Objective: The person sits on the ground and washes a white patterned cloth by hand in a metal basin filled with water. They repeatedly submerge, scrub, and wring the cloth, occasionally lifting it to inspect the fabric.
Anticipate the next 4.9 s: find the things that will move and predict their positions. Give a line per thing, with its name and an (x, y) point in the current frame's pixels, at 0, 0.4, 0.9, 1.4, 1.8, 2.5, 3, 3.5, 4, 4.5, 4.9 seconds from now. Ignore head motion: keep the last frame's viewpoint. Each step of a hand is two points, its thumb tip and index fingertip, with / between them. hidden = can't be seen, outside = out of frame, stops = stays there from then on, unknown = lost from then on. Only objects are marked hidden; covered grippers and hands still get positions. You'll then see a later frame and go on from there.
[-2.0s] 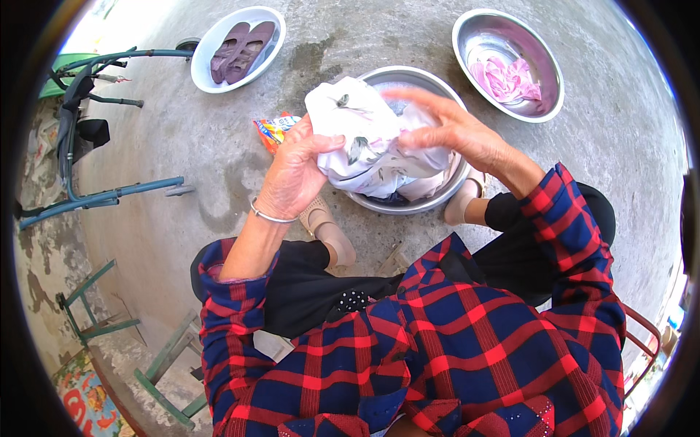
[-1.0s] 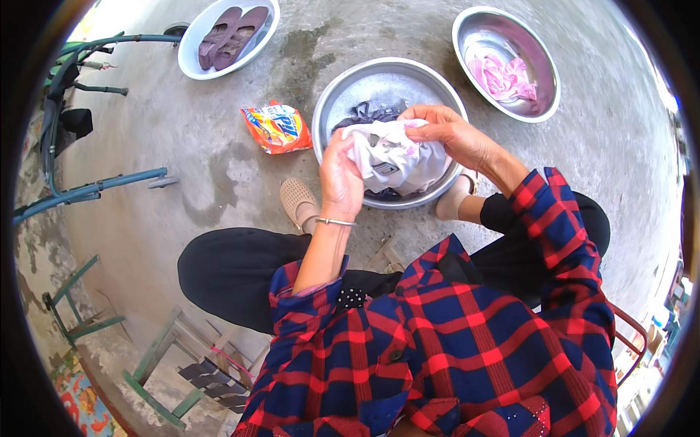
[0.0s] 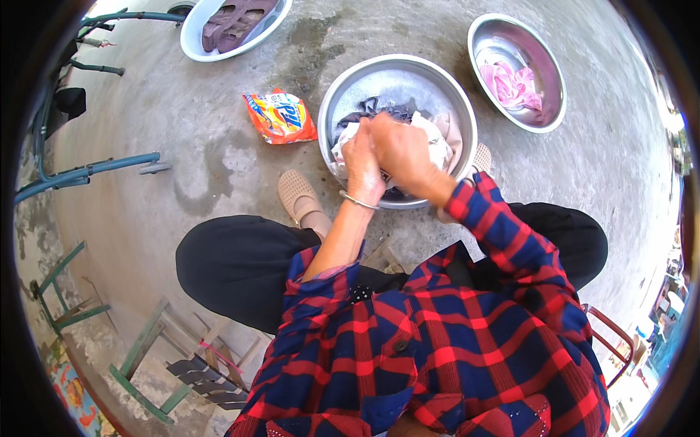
white patterned cloth: (424, 140) (392, 151) (396, 157) (401, 150) (353, 154) (405, 141) (361, 155) (404, 143) (355, 155) (408, 153) (409, 150)
left hand: (369, 125)/(381, 124) (356, 126)/(368, 127) (352, 118)/(367, 123) (375, 100)/(389, 110) (382, 111)/(401, 121) (375, 118)/(387, 129) (383, 114)/(398, 119) (374, 122)/(381, 139) (371, 113)/(387, 121) (348, 100)/(375, 101) (355, 99)/(372, 110)
right hand: (368, 135)/(378, 135) (399, 96)/(394, 100) (386, 96)/(387, 115) (412, 128)/(413, 135) (384, 125)/(399, 127) (371, 156)/(382, 154) (399, 113)/(407, 112) (368, 148)/(380, 145) (375, 133)/(392, 145) (435, 109)/(418, 131) (443, 130)/(439, 135)

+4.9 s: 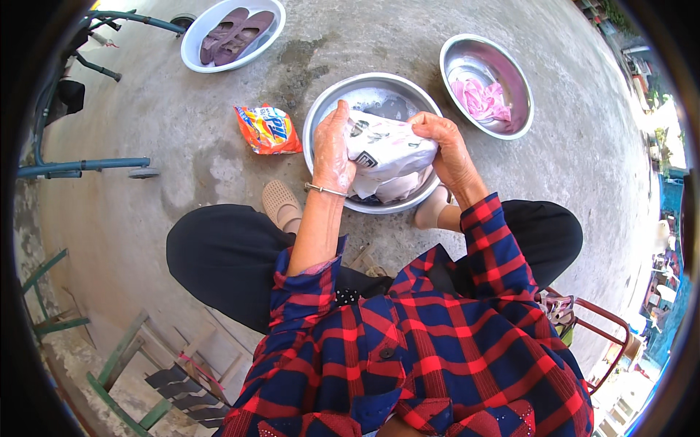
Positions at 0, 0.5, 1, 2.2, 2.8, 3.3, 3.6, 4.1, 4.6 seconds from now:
white patterned cloth: (387, 147) (343, 153) (380, 146) (375, 150) (372, 137) (380, 134) (395, 145) (375, 144) (378, 124)
left hand: (340, 103)/(354, 114) (359, 120)/(372, 129) (357, 98)/(374, 95) (362, 123)/(349, 111) (354, 104)/(365, 101) (368, 111)/(381, 118) (377, 109)/(387, 111) (367, 122)/(347, 108) (338, 93)/(365, 102)
right hand: (417, 128)/(413, 132) (359, 147)/(368, 146) (390, 142)/(389, 130) (383, 129)/(387, 113) (383, 118)/(383, 110) (355, 124)/(366, 122) (391, 87)/(396, 103) (390, 136)/(391, 127) (349, 132)/(353, 132)

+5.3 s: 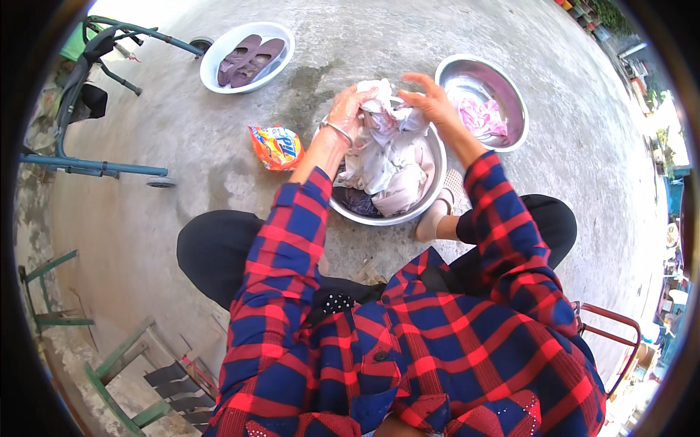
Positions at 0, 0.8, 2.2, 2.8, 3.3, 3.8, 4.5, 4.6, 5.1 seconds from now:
white patterned cloth: (380, 137) (401, 111) (378, 134) (373, 139) (377, 109) (391, 95) (384, 94) (371, 126) (381, 147)
left hand: (376, 90)/(381, 87) (347, 153)/(349, 118) (303, 110)/(296, 106) (299, 94)/(295, 83) (308, 101)/(328, 70) (350, 73)/(361, 65) (325, 76)/(329, 68) (333, 114)/(334, 99) (381, 173)/(380, 141)
right hand: (402, 97)/(400, 86) (486, 50)/(483, 59) (466, 121)/(462, 114) (426, 165)/(425, 159) (474, 94)/(460, 84) (463, 85)/(443, 60) (400, 81)/(396, 64) (397, 118)/(391, 103) (397, 163)/(387, 145)

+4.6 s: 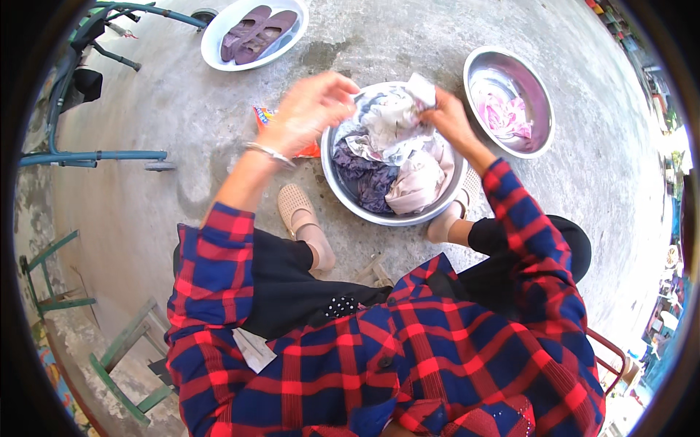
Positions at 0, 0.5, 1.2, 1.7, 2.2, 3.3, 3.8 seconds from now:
white patterned cloth: (394, 120) (399, 137) (399, 117) (448, 51) (475, 81) (396, 151) (398, 154)
left hand: (356, 114)/(357, 93) (397, 166)/(399, 131) (395, 153)/(388, 117) (439, 112)/(431, 81) (384, 90)/(384, 79) (350, 121)/(378, 114) (360, 108)/(380, 109)
right hand: (423, 115)/(418, 97) (414, 155)/(405, 134) (416, 127)/(418, 126) (490, 1)/outside (588, 82)/(572, 71) (429, 140)/(410, 133) (439, 144)/(409, 142)

